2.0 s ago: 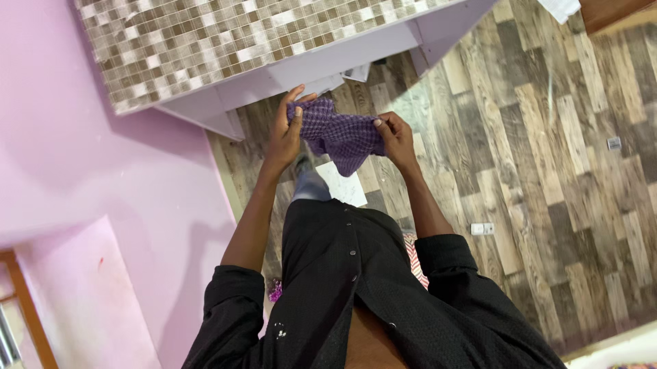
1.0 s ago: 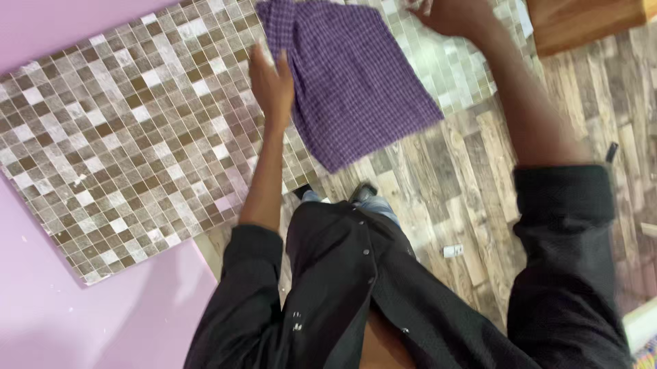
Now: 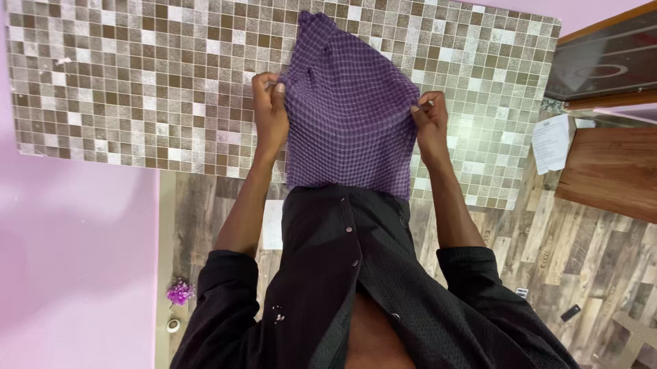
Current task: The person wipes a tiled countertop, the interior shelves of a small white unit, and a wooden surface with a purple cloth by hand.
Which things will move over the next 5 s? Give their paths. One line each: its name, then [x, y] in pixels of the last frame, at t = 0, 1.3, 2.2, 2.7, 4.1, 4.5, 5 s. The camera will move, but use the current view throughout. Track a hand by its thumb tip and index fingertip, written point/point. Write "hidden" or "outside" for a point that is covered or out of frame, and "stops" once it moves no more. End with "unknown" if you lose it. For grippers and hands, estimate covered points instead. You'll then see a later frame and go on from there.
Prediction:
purple checked cloth: [349, 113] [342, 128] [353, 89] [354, 87] [338, 88] [346, 81] [361, 38]
left hand: [280, 85]/[278, 78] [271, 142]/[275, 143] [271, 135]/[271, 145] [284, 53]/[283, 41] [322, 102]/[314, 79] [331, 94]/[328, 68] [345, 40]/[343, 11]
right hand: [414, 108]/[421, 103] [402, 164]/[396, 172] [417, 167]/[416, 170] [463, 89]/[465, 80] [339, 98]/[351, 84] [343, 99]/[364, 71] [373, 32]/[385, 27]

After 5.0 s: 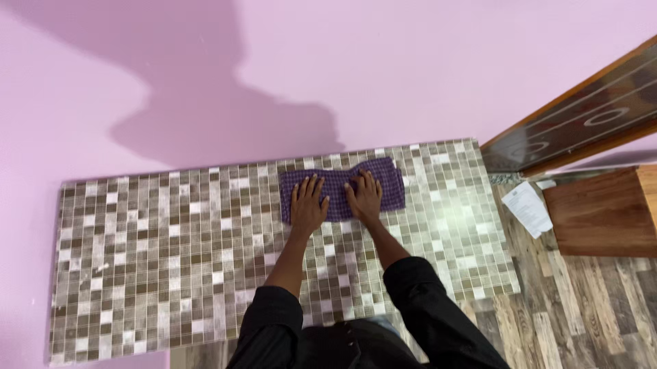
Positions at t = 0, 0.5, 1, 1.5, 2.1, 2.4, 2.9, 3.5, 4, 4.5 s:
purple checked cloth: [339, 191] [337, 173] [338, 175] [342, 195] [348, 258] [347, 258] [348, 260] [434, 262] [468, 248] [466, 198]
left hand: [328, 196]/[321, 177] [328, 175]/[319, 156] [331, 178]/[320, 160] [338, 208]/[328, 190] [342, 270]/[335, 249] [340, 271]/[334, 250] [341, 275]/[335, 253] [424, 276]/[418, 248] [461, 260]/[457, 232] [460, 210]/[461, 188]
right hand: [347, 185]/[355, 177] [342, 169]/[352, 152] [342, 170]/[351, 152] [344, 192]/[351, 172] [351, 266]/[355, 244] [349, 267]/[353, 246] [349, 270]/[353, 248] [443, 269]/[456, 248] [472, 247]/[493, 231] [467, 198]/[487, 181]

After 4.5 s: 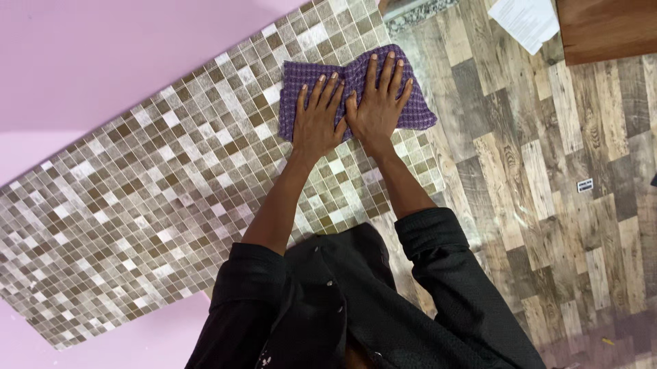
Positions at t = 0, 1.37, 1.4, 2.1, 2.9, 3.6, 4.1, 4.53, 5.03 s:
purple checked cloth: [351, 94] [318, 154] [314, 161] [254, 146] [259, 175] [282, 235] [180, 273] [161, 292] [226, 224]
left hand: [346, 116]/[341, 82] [311, 178]/[297, 148] [308, 187]/[292, 158] [259, 169]/[237, 147] [256, 187]/[224, 168] [273, 259]/[253, 236] [168, 298]/[149, 280] [162, 310]/[142, 293] [205, 238]/[190, 211]
right hand: [354, 93]/[377, 56] [315, 159]/[331, 128] [311, 166]/[326, 135] [253, 157]/[252, 123] [272, 191]/[265, 158] [291, 246]/[290, 213] [191, 278]/[191, 248] [167, 304]/[162, 278] [236, 229]/[261, 199]

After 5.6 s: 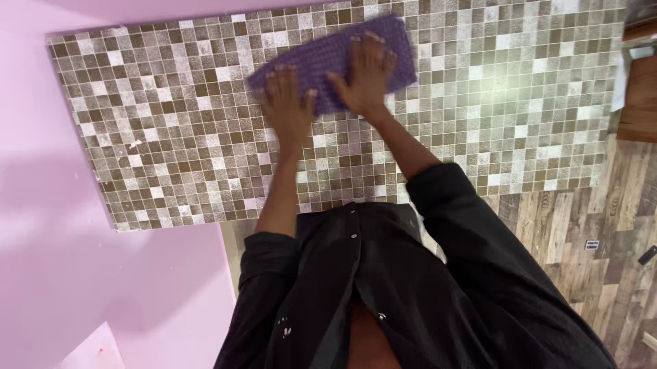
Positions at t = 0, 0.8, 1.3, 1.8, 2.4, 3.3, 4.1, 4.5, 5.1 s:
purple checked cloth: [331, 68] [353, 57] [351, 76] [148, 146] [212, 71] [130, 176] [181, 112] [281, 147] [335, 146]
left hand: [313, 90]/[289, 68] [335, 71]/[313, 38] [326, 86]/[313, 60] [136, 172]/[112, 160] [176, 77]/[165, 50] [120, 196]/[96, 193] [157, 121]/[136, 101] [267, 162]/[263, 132] [324, 167]/[321, 143]
right hand: [330, 75]/[358, 40] [364, 62]/[389, 29] [361, 77]/[398, 54] [162, 155]/[163, 120] [231, 81]/[260, 57] [139, 202]/[126, 173] [203, 128]/[213, 98] [288, 164]/[306, 143] [341, 164]/[355, 139]

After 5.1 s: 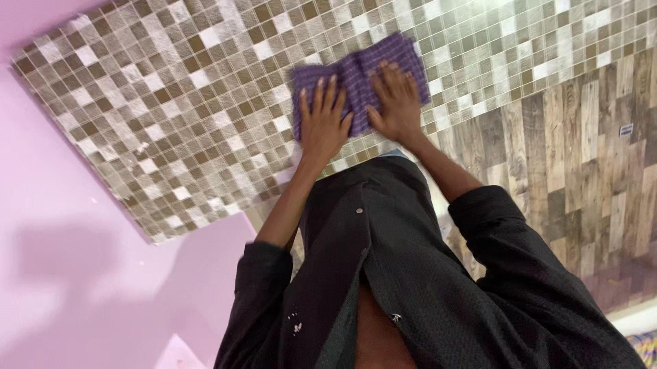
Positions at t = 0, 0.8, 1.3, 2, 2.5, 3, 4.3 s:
purple checked cloth: [356, 87] [439, 100] [431, 116] [623, 23] [628, 17] [643, 26] outside
left hand: [350, 114]/[339, 88] [432, 127]/[420, 101] [433, 139]/[417, 117] [611, 50]/[597, 24] [632, 39]/[620, 14] [648, 49]/[623, 38] outside
right hand: [368, 104]/[375, 73] [447, 110]/[459, 76] [445, 120]/[446, 97] [639, 29]/outside [638, 24]/outside outside outside

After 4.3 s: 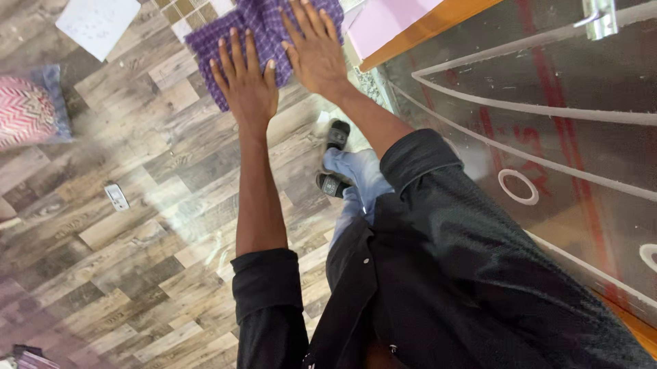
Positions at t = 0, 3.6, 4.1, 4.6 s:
purple checked cloth: [265, 39] hidden hidden [269, 56]

